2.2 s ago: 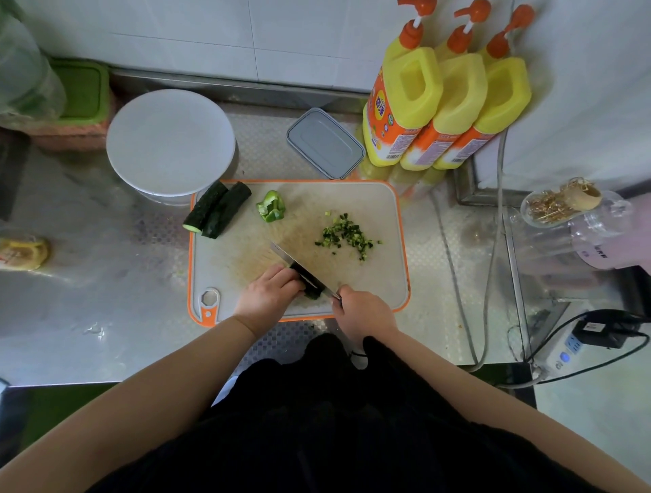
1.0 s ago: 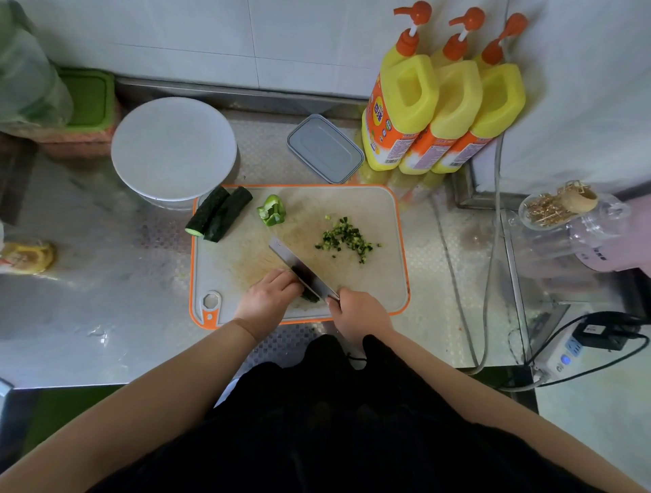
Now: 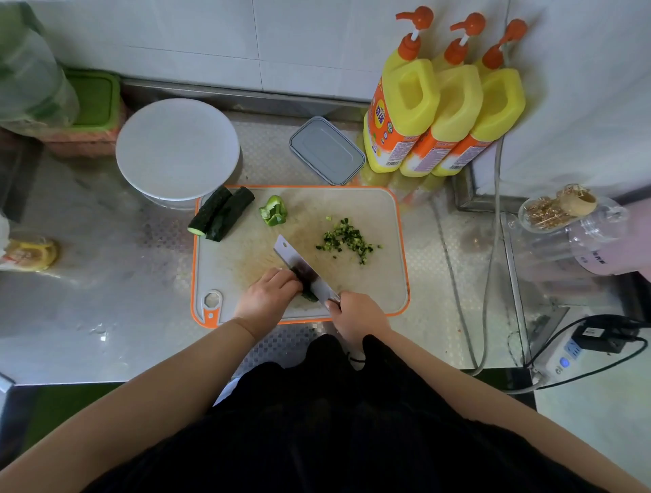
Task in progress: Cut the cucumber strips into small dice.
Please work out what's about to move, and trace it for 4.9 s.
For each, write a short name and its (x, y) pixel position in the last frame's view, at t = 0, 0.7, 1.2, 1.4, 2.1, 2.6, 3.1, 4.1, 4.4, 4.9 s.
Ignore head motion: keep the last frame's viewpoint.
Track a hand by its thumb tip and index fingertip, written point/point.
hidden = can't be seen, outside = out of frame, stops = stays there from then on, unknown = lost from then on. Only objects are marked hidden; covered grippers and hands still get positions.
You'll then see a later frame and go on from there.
steel cleaver with black handle: (307, 272) (301, 274) (305, 268) (306, 267) (298, 272) (300, 272) (296, 276) (301, 270) (306, 262) (303, 296)
left hand: (290, 290)/(296, 288) (288, 292)/(295, 285) (289, 287)/(295, 286) (292, 286)/(295, 284) (288, 289)/(293, 283) (288, 286)/(293, 286) (287, 288)/(289, 286) (282, 290)/(290, 287) (282, 301)/(296, 286) (287, 267)/(290, 276)
right hand: (329, 298)/(340, 309) (324, 295)/(332, 303) (324, 294)/(334, 307) (327, 293)/(338, 306) (321, 296)/(328, 303) (320, 296)/(331, 307) (319, 298)/(330, 306) (321, 293)/(332, 303) (325, 289)/(334, 303) (322, 308)/(329, 292)

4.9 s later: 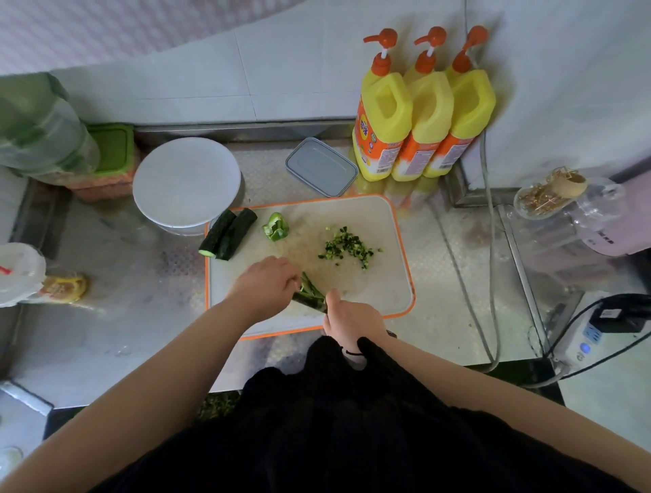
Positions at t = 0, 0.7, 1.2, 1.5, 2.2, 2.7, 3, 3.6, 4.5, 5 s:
steel cleaver with black handle: (308, 303) (309, 305) (319, 269) (338, 259) (331, 272) (313, 280) (316, 278) (316, 277) (308, 282) (312, 277)
left hand: (290, 276)/(294, 285) (307, 277)/(294, 289) (299, 278)/(302, 271) (300, 307)/(314, 282) (314, 285)/(293, 282) (311, 293)/(305, 292) (311, 293)/(306, 293) (308, 294)/(304, 296) (307, 299)/(307, 295) (306, 300)/(301, 304)
right hand: (327, 312)/(333, 296) (328, 321)/(335, 296) (342, 296)/(350, 299) (357, 291)/(362, 292) (354, 296)/(362, 295) (343, 295)/(354, 298) (349, 295)/(354, 303) (343, 296)/(352, 302) (336, 299)/(348, 304) (334, 297)/(346, 303)

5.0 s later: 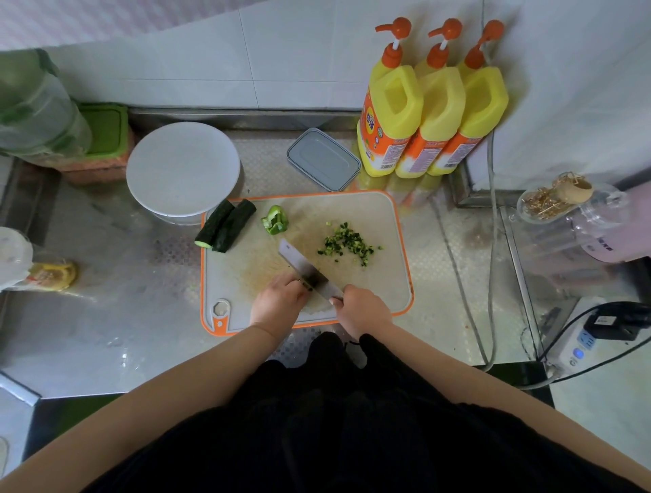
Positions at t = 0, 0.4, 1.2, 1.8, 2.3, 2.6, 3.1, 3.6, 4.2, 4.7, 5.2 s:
steel cleaver with black handle: (311, 273) (306, 283) (309, 274) (306, 276) (297, 285) (297, 286) (297, 285) (296, 284) (291, 291) (300, 278) (286, 291)
left hand: (304, 296)/(299, 300) (302, 296)/(301, 290) (301, 298)/(296, 301) (302, 300)/(301, 298) (299, 303)/(294, 307) (299, 305)/(298, 305) (297, 307)/(294, 307) (300, 304)/(300, 306) (296, 313)/(300, 308) (294, 310)/(291, 313) (280, 325)/(296, 310)
right hand: (333, 294)/(344, 301) (331, 301)/(342, 302) (332, 297)/(344, 303) (326, 299)/(337, 302) (324, 304)/(332, 307) (325, 304)/(332, 307) (321, 304)/(332, 309) (321, 303)/(332, 308) (323, 311)/(329, 312) (323, 303)/(336, 308) (318, 310)/(324, 312)

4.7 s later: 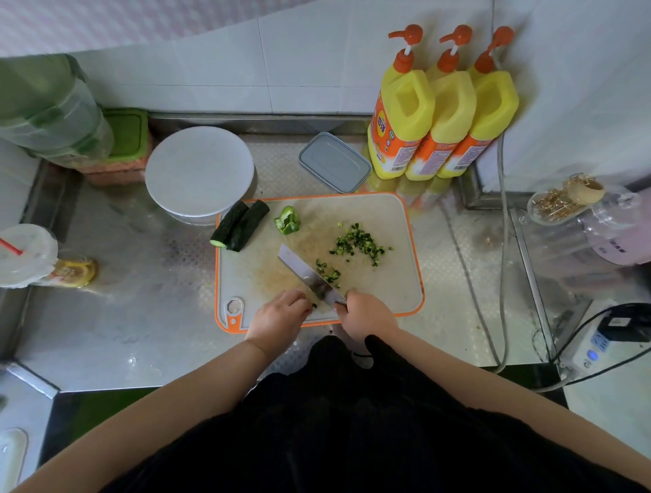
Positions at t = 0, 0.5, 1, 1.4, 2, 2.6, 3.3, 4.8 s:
steel cleaver with black handle: (312, 276) (299, 289) (299, 281) (296, 287) (295, 283) (315, 257) (338, 248) (309, 294)
bunch of cut cucumber pieces: (324, 274) (320, 278) (322, 277) (322, 277) (322, 277) (332, 289) stops
left hand: (306, 308)/(303, 312) (292, 324)/(308, 309) (298, 318)/(300, 306) (290, 322)/(303, 309) (291, 323)/(299, 311) (291, 315)/(303, 305) (315, 291)/(326, 269) (351, 309)/(357, 281)
right hand: (335, 301)/(347, 306) (330, 308)/(335, 310) (325, 302)/(337, 306) (323, 308)/(332, 312) (320, 304)/(333, 308) (328, 284)/(340, 298) (344, 279)/(356, 302) (348, 314)/(366, 295)

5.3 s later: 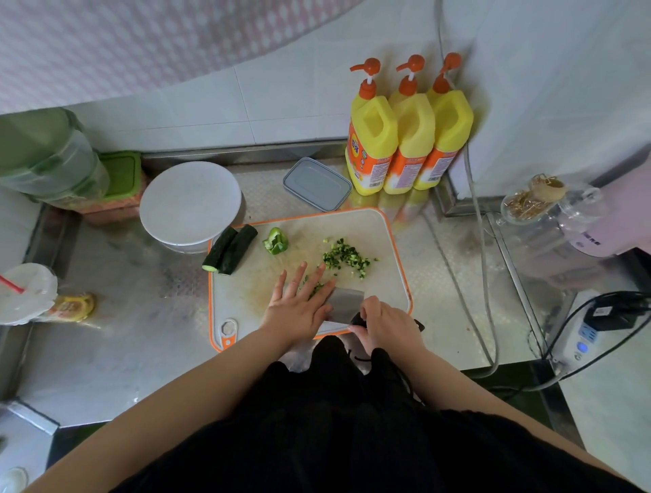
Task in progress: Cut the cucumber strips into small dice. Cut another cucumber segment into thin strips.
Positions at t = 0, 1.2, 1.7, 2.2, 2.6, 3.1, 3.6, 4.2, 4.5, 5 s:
steel cleaver with black handle: (339, 305) (366, 268) (324, 282) (289, 305) (335, 266) (350, 252) (354, 249) (371, 278) (383, 278) (374, 267)
bunch of cut cucumber pieces: (314, 288) (314, 288) (314, 288) (307, 286) (343, 250) stops
left hand: (331, 303)/(335, 277) (301, 291)/(316, 264) (252, 300)/(272, 268) (229, 298)/(240, 276) (240, 295)/(250, 275) (256, 286)/(265, 267) (274, 273)/(274, 251) (336, 268)/(362, 246) (319, 255)/(344, 232) (330, 251)/(325, 251)
right hand: (352, 341)/(369, 319) (393, 300)/(398, 301) (353, 300)/(365, 315) (321, 310)/(336, 321) (358, 278)/(368, 291) (373, 267)/(386, 280) (380, 268)/(391, 267) (380, 307)/(403, 300) (404, 308)/(423, 309) (393, 300)/(416, 300)

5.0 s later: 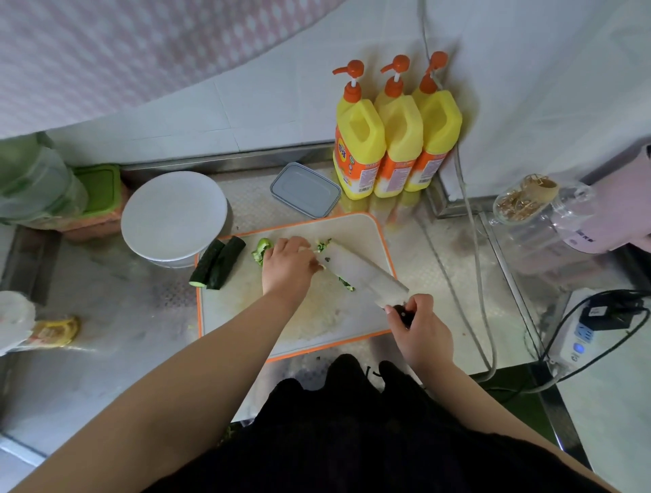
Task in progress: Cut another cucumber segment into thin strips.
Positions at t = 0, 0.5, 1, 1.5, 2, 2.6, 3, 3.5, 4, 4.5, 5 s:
steel cleaver with black handle: (366, 278) (344, 281) (341, 268) (321, 296) (315, 297) (313, 293) (312, 293) (315, 299) (317, 302) (320, 291) (313, 297)
dark green cucumber segment: (226, 261) (230, 254) (243, 296) (296, 309) (303, 307) stops
left hand: (321, 263)/(316, 262) (233, 264)/(218, 253) (245, 289)/(234, 289) (293, 304)/(285, 303) (299, 306)/(295, 310) stops
right hand: (387, 311)/(410, 311) (367, 310)/(389, 309) (361, 301)/(370, 296) (343, 321)/(349, 324) (337, 322)/(337, 315) (332, 317)/(340, 322) (330, 316)/(339, 318) (337, 326)/(345, 326) (342, 332)/(347, 330) (341, 319)/(347, 319) (337, 326)/(343, 325)

